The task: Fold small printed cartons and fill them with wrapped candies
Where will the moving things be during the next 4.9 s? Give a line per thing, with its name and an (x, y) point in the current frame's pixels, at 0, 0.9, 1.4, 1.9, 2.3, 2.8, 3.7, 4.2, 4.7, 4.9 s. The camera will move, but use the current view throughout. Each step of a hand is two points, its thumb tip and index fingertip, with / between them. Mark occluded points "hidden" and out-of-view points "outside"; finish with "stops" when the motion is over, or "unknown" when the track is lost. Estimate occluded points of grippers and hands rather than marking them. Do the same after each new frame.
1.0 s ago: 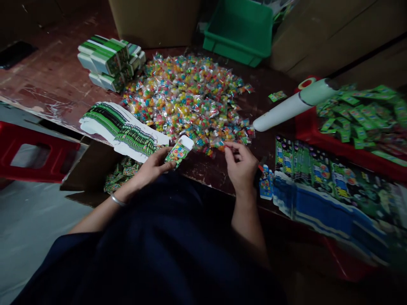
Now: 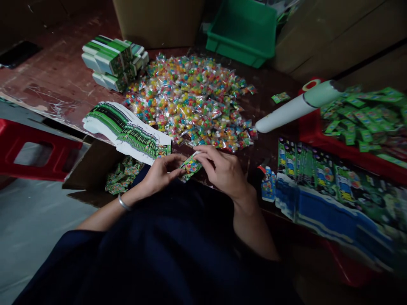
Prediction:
small green printed carton: (190, 167) (186, 167) (180, 172) hidden hidden hidden hidden hidden hidden hidden
small green printed carton: (163, 150) (163, 150) (163, 150) (163, 150) (163, 155) (173, 181) (182, 169) (184, 174) stops
left hand: (187, 171)/(188, 163) (188, 169)/(181, 153) (182, 171)/(186, 159) (131, 154)/(133, 144) (160, 147)/(167, 152) (181, 190)/(190, 173) (186, 172)/(188, 155) (187, 173)/(182, 158) (187, 174)/(185, 157) (185, 172)/(189, 156)
right hand: (198, 156)/(192, 153) (190, 157)/(193, 157) (189, 160)/(189, 165) (168, 171)/(164, 167) (175, 176)/(166, 175) (182, 179)/(188, 177) (192, 161)/(194, 158) (193, 162)/(199, 162) (191, 157)/(193, 163) (193, 160)/(192, 169)

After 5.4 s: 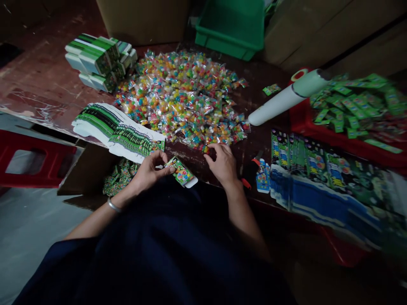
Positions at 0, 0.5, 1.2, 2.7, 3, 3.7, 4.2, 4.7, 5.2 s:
small green printed carton: (182, 172) (181, 159) (186, 162) (164, 174) hidden hidden hidden hidden hidden
small green printed carton: (158, 147) (158, 147) (158, 147) (158, 147) (158, 147) (160, 157) (171, 170) (182, 156) (183, 170)
clear packet of colorful candies: (205, 149) (206, 159) hidden hidden hidden hidden hidden hidden hidden
left hand: (178, 172)/(166, 164) (176, 166)/(174, 156) (185, 170)/(181, 146) (163, 175)/(170, 165) (123, 170)/(119, 157) (154, 147)/(162, 155) (177, 176)/(181, 170) (181, 160)/(172, 142) (185, 173)/(185, 161)
right hand: (205, 153)/(206, 148) (211, 152)/(209, 151) (195, 159)/(196, 149) (180, 163)/(174, 165) (168, 165)/(165, 160) (166, 179)/(158, 179) (175, 171)/(184, 172) (186, 158)/(187, 155) (188, 159)/(190, 165)

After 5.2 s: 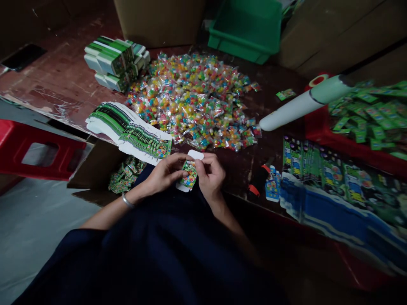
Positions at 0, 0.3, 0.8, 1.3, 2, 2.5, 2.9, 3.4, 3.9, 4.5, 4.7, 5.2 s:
small green printed carton: (189, 172) (188, 173) (186, 172) (183, 179) (171, 164) (174, 156) (174, 152) (180, 148) (183, 151) (189, 168) (185, 159) (187, 167)
clear packet of colorful candies: hidden hidden hidden hidden hidden (181, 138) (202, 163) (203, 163) (195, 162) hidden hidden hidden
left hand: (192, 175)/(193, 163) (189, 171)/(183, 157) (186, 171)/(190, 155) (187, 178)/(190, 162) (170, 162)/(158, 154) (169, 160)/(166, 149) (167, 153)/(161, 141) (167, 147)/(162, 137) (173, 150)/(169, 141) (188, 175)/(189, 160) (187, 167)/(184, 144) (191, 170)/(185, 157)
right hand: (196, 162)/(198, 167) (195, 163)/(198, 162) (196, 159)/(195, 166) (191, 168)/(190, 170) (174, 139)/(181, 137) (185, 137)/(187, 142) (209, 164)/(210, 168) (211, 166)/(211, 170) (197, 161)/(198, 166) (198, 156)/(203, 154) (198, 162)/(199, 151) (193, 163)/(195, 160)

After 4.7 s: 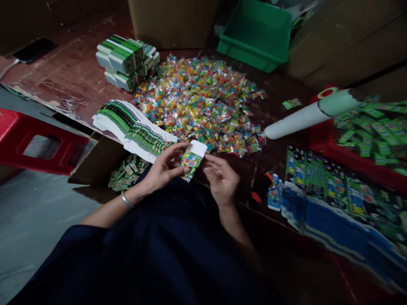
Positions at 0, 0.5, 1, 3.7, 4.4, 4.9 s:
small green printed carton: (168, 147) (168, 147) (168, 147) (168, 147) (176, 157) (188, 176)
open brown cardboard box: (107, 169) (107, 169) (107, 169) hidden (99, 177) (99, 177)
left hand: (193, 170)/(191, 147) (197, 174)/(191, 160) (192, 172)/(187, 155) unknown
right hand: (204, 166)/(205, 155) (198, 166)/(200, 164) (192, 160)/(196, 158) (165, 170)/(163, 154) (177, 185)/(174, 173) (193, 179)/(199, 176)

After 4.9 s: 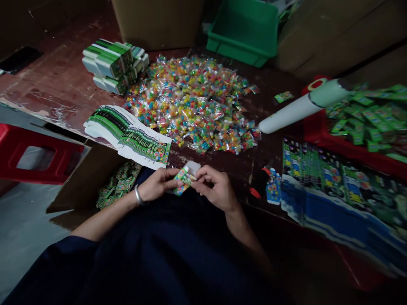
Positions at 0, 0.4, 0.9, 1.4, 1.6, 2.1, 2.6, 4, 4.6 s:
small green printed carton: (184, 179) (189, 168) (189, 173) (189, 180) (186, 180) (187, 179) (183, 181) (195, 168) (192, 172)
left hand: (188, 187)/(191, 181) (192, 171)/(186, 160) (190, 176)/(187, 156) (194, 179)/(186, 166) (191, 178)/(183, 164) (189, 177)/(190, 160) (188, 176)/(188, 169) (194, 179)/(192, 171) (197, 181)/(191, 166)
right hand: (190, 181)/(196, 177) (198, 166)/(197, 172) (197, 169)/(198, 162) (198, 167)/(199, 167) (192, 165)/(195, 167) (192, 162)/(196, 167) (196, 169)/(194, 170) (207, 154)/(207, 159) (196, 165)/(195, 165)

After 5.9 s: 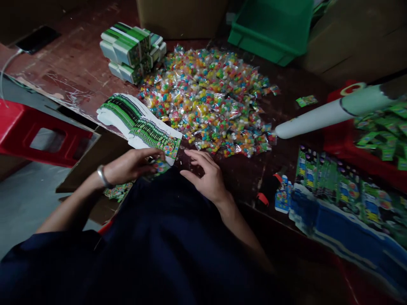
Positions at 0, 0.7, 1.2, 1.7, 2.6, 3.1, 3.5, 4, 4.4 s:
small green printed carton: (172, 147) (173, 152) (182, 169) (198, 161) (196, 173) (193, 173) (187, 180) (188, 162) (192, 154)
left hand: (160, 171)/(166, 161) (166, 141)/(172, 151) (187, 175)/(194, 165) (198, 161)/(196, 161) (202, 172)/(192, 157) (196, 170)/(199, 155) (192, 173)/(193, 166) (182, 164)/(180, 149) (184, 166)/(180, 157)
right hand: (181, 170)/(181, 154) (183, 170)/(176, 168) (185, 175)/(190, 162) (202, 162)/(200, 166) (205, 161)/(208, 161) (203, 159)/(204, 166) (196, 170)/(196, 169) (200, 147)/(198, 149) (231, 143)/(234, 146)

